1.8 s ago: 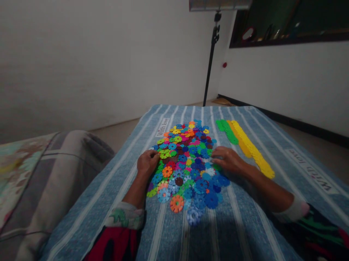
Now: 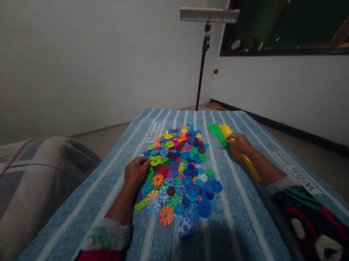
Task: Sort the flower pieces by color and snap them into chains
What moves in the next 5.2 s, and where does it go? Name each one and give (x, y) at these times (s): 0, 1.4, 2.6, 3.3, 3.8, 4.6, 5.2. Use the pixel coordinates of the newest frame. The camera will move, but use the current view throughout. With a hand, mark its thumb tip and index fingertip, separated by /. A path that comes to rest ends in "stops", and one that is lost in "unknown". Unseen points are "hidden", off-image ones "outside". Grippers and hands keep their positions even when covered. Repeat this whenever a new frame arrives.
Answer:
green flower piece: hidden (180, 190) (177, 190) (228, 146) (227, 146) (227, 151) (227, 151)
right hand: (226, 141)/(224, 143) (181, 196)/(182, 194) (180, 187)/(180, 190) (230, 143)/(231, 145) (229, 144)/(228, 145) (179, 215)/(179, 213) (165, 223)/(170, 208)

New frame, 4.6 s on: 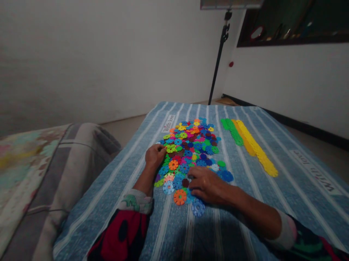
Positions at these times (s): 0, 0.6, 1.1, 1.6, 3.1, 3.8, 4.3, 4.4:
green flower piece: hidden (183, 191) (184, 187) (221, 149) hidden (239, 145) stops
right hand: (190, 194)/(191, 193) (178, 199)/(182, 188) (184, 191)/(186, 187) (221, 149)/(223, 151) (228, 148)/(227, 149) (180, 190)/(182, 184) (178, 178)/(179, 170) (178, 177)/(180, 171)

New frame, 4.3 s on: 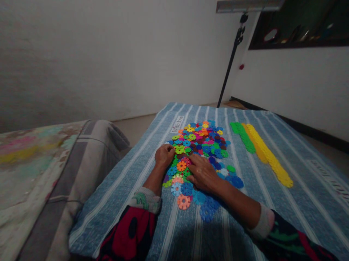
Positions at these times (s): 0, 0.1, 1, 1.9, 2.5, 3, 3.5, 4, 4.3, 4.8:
green flower piece: (187, 174) (187, 173) (252, 148) (250, 147) (253, 151) (253, 151) (253, 151) hidden hidden hidden
green flower piece: hidden hidden hidden hidden hidden hidden hidden (242, 147) (252, 149) (253, 150)
right hand: (185, 179)/(187, 171) (186, 177)/(188, 172) (254, 145)/(252, 148) (253, 146)/(250, 145) (200, 176)/(204, 179) (189, 180)/(191, 179) (186, 178)/(188, 176) (243, 144)/(242, 148) (253, 145)/(253, 149) (254, 146)/(255, 151)

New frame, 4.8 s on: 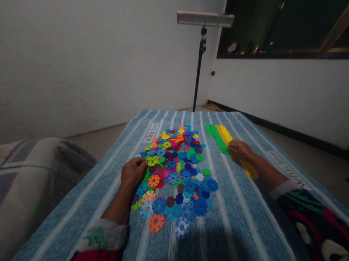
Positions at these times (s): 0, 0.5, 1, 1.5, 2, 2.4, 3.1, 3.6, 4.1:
green flower piece: hidden hidden (174, 182) (174, 182) (174, 182) (175, 181) (227, 151) stops
right hand: (228, 148)/(229, 152) (228, 148)/(228, 151) (217, 157)/(215, 158) (182, 185)/(185, 186) (176, 189)/(178, 183) (180, 181)/(181, 182) (229, 148)/(229, 150) (229, 150)/(228, 151) (229, 152)/(226, 151)

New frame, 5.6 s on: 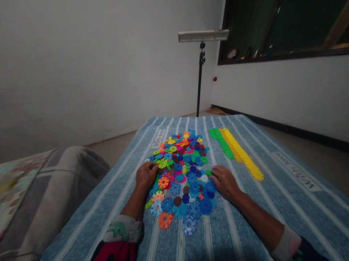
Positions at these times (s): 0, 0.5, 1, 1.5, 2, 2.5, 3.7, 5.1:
green flower piece: (209, 173) (209, 172) (211, 170) (210, 171) (219, 142) (214, 134) hidden hidden
green flower piece: hidden hidden hidden (208, 177) (208, 177) (208, 177) (207, 175) (214, 135)
right hand: (210, 175)/(209, 176) (212, 172)/(209, 175) (214, 172)/(212, 175) (212, 172)/(211, 176) (219, 141)/(217, 144) (216, 136)/(216, 139) (207, 178)/(211, 179) (215, 137)/(215, 139)

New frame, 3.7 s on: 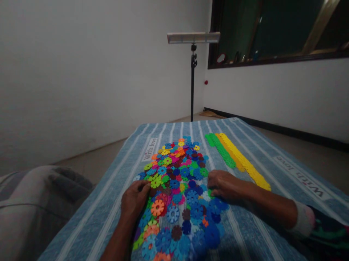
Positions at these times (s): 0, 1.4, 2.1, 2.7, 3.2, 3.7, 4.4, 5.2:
green flower piece: (210, 192) (212, 142) (212, 145) stops
green flower piece: (204, 173) (204, 173) (204, 173) (204, 172) (227, 162) (232, 164) (233, 166) (233, 168)
right hand: (211, 195)/(215, 195) (214, 144)/(213, 146) (203, 167)/(201, 171) (206, 174)/(203, 173) (227, 159)/(228, 160) (232, 161)/(232, 162) (207, 168)/(207, 171) (195, 178)/(194, 176)

